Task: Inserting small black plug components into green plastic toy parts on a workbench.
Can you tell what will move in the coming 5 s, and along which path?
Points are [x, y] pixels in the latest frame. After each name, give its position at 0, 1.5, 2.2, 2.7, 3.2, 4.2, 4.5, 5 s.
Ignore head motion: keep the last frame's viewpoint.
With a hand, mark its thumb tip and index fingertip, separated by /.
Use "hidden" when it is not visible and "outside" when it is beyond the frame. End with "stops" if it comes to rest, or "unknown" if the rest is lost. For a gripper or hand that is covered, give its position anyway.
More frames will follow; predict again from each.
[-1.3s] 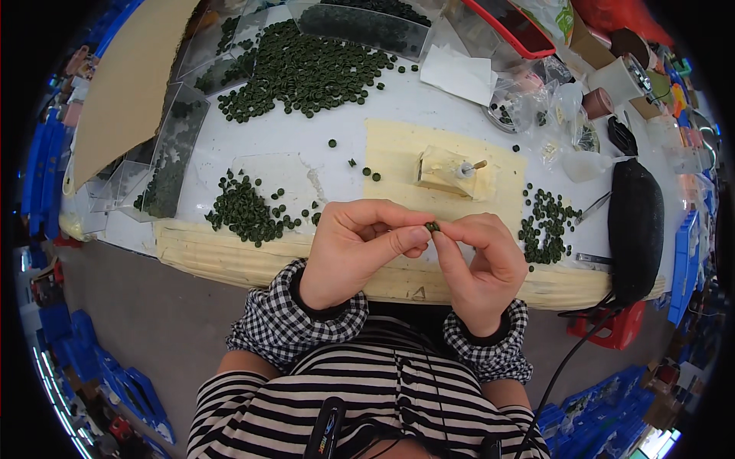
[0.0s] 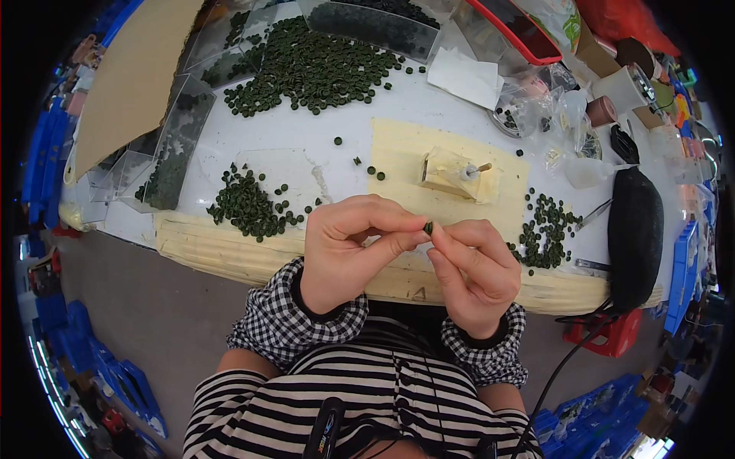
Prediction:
small green plastic toy part: [428, 228] [438, 250] [439, 260] [445, 247] [442, 246] [410, 239] stops
left hand: [414, 240]/[421, 221] [421, 257]/[428, 243] [425, 260]/[428, 249] [427, 256]/[432, 241] [425, 252]/[430, 237] [323, 221]/[327, 206] [323, 226]/[325, 213] [390, 240]/[393, 215]
right hand: [428, 250]/[432, 225] [435, 249]/[447, 237] [433, 253]/[445, 246] [437, 243]/[451, 236] unknown

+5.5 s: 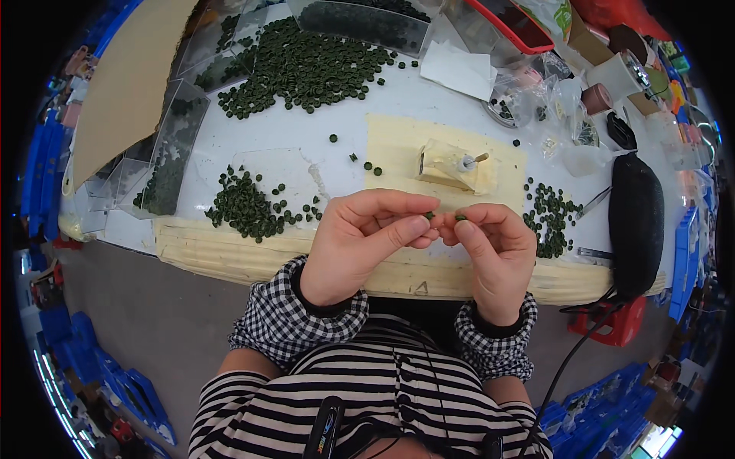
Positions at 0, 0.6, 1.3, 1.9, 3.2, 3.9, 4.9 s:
small green plastic toy part: [428, 215] [431, 218] [428, 217] [430, 220] [432, 217] [439, 232] [447, 251]
small dark plug: [461, 217] [458, 217] [455, 222] [451, 217] [435, 217] hidden hidden
left hand: [416, 224]/[428, 204] [417, 225]/[428, 207] [413, 225]/[422, 209] [418, 231]/[424, 209] [416, 230]/[425, 208] [421, 239]/[429, 223] [430, 250]/[440, 241]
right hand: [461, 227]/[458, 210] [462, 228]/[458, 211] [450, 235]/[460, 217] [451, 227]/[452, 214] [441, 244]/[439, 217] [442, 241]/[447, 221] [443, 244]/[457, 238]

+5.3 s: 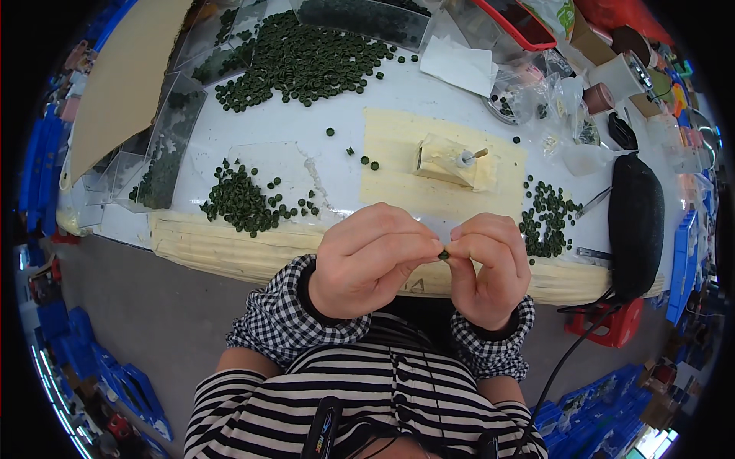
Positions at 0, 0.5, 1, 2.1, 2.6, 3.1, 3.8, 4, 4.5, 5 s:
small green plastic toy part: [443, 255] [435, 235] [391, 230] [391, 230] [391, 230] hidden hidden hidden hidden hidden
small green plastic toy part: hidden hidden hidden hidden [304, 154] [354, 175] [424, 210] [431, 216] stops
small dark plug: hidden hidden hidden hidden hidden [455, 218] [445, 214] [443, 212] [437, 210] [433, 214]
left hand: [430, 251]/[436, 244] [419, 235]/[422, 226] [376, 234]/[381, 222] [312, 217]/[309, 207] [289, 139]/[317, 141] [390, 193]/[412, 195] [417, 219]/[429, 190] [417, 232]/[424, 206] [416, 226]/[422, 206] [413, 224]/[423, 197]
right hand: [439, 245]/[453, 241] [461, 232]/[474, 223] [461, 235]/[467, 231] [468, 226]/[468, 212] [450, 219]/[451, 202] [456, 228]/[452, 211] [443, 225]/[448, 211] [440, 225]/[446, 213] [438, 227]/[438, 209] [436, 239]/[437, 214]

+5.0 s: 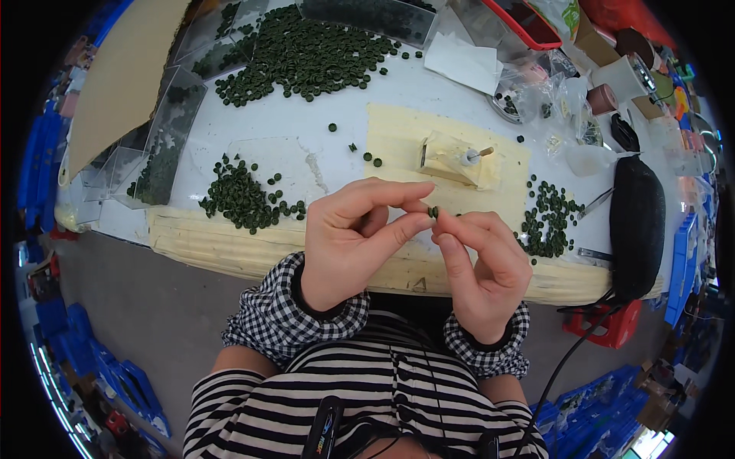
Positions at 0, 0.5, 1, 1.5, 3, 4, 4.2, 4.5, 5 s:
small green plastic toy part: [433, 212] [439, 221] [439, 224] [448, 232] [450, 252] [446, 249] [441, 239] [406, 217] [405, 217]
left hand: [417, 222]/[427, 195] [415, 233]/[425, 216] [418, 236]/[424, 220] [429, 240]/[441, 221] [435, 255]/[437, 241] [430, 249]/[432, 238] [424, 242]/[429, 232] [394, 224]/[396, 216] [329, 183]/[335, 148]
right hand: [440, 238]/[441, 213] [446, 250]/[443, 221] [453, 239]/[454, 212] [446, 236]/[456, 220] [441, 246]/[457, 239] [441, 242]/[454, 237] [454, 234]/[468, 226] [476, 220]/[482, 216] [472, 218]/[476, 216]

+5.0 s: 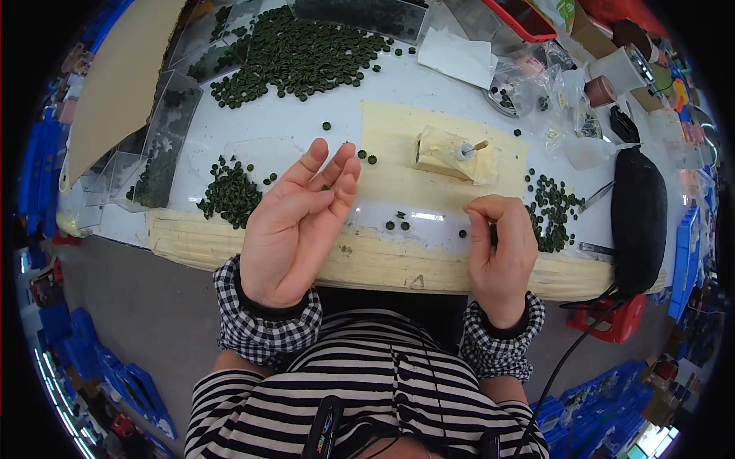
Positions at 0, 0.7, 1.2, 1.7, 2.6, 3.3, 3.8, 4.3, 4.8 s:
small green plastic toy part: hidden [366, 177] [418, 199] [432, 215] [425, 207] [438, 227] [440, 232] stops
small dark plug: [461, 213] [467, 214] [459, 213] [441, 214] [429, 207] hidden hidden hidden hidden
left hand: [323, 182]/[328, 147] [356, 173]/[389, 147] [408, 201]/[424, 174] [415, 224]/[425, 201] [413, 219]/[419, 196] [421, 233]/[429, 212] [424, 236]/[430, 218] stops
right hand: [469, 213]/[473, 211] [464, 223]/[465, 208] [461, 224]/[456, 204] [437, 228]/[448, 215] [428, 238]/[429, 211] [436, 232]/[446, 214] [438, 231]/[450, 223] stops

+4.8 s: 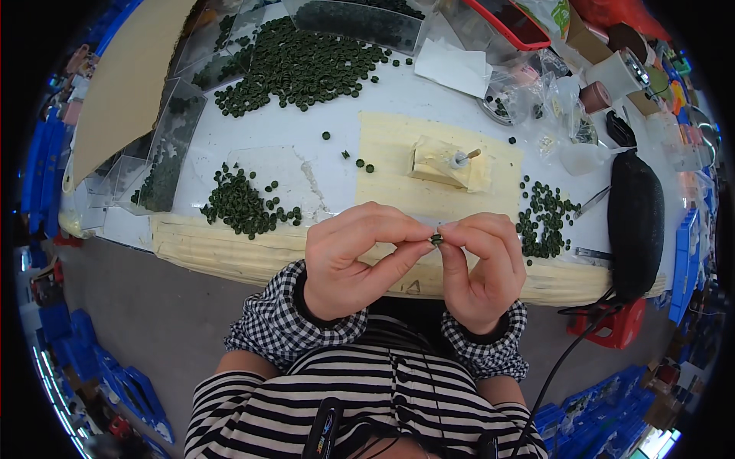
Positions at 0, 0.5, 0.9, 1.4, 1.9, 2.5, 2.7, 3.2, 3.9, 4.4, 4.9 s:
small green plastic toy part: [436, 239] [431, 227] [431, 223] [439, 248] [438, 255] [440, 243] [438, 243] [430, 226] [429, 232] [430, 227] [429, 226]
left hand: [419, 244]/[424, 227] [411, 233]/[422, 222] [416, 235]/[420, 215] [420, 249]/[430, 237] [428, 255]/[431, 244] [425, 255]/[436, 232] [424, 251]/[429, 230] [417, 236]/[424, 216] stops
right hand: [435, 238]/[445, 227] [435, 230]/[443, 223] [435, 231]/[443, 222] [437, 245]/[448, 232] [438, 255]/[446, 242] [440, 241]/[441, 234] [442, 242]/[442, 232] [437, 246]/[438, 222] [432, 251]/[432, 228] [435, 247]/[436, 223] [430, 250]/[430, 225]

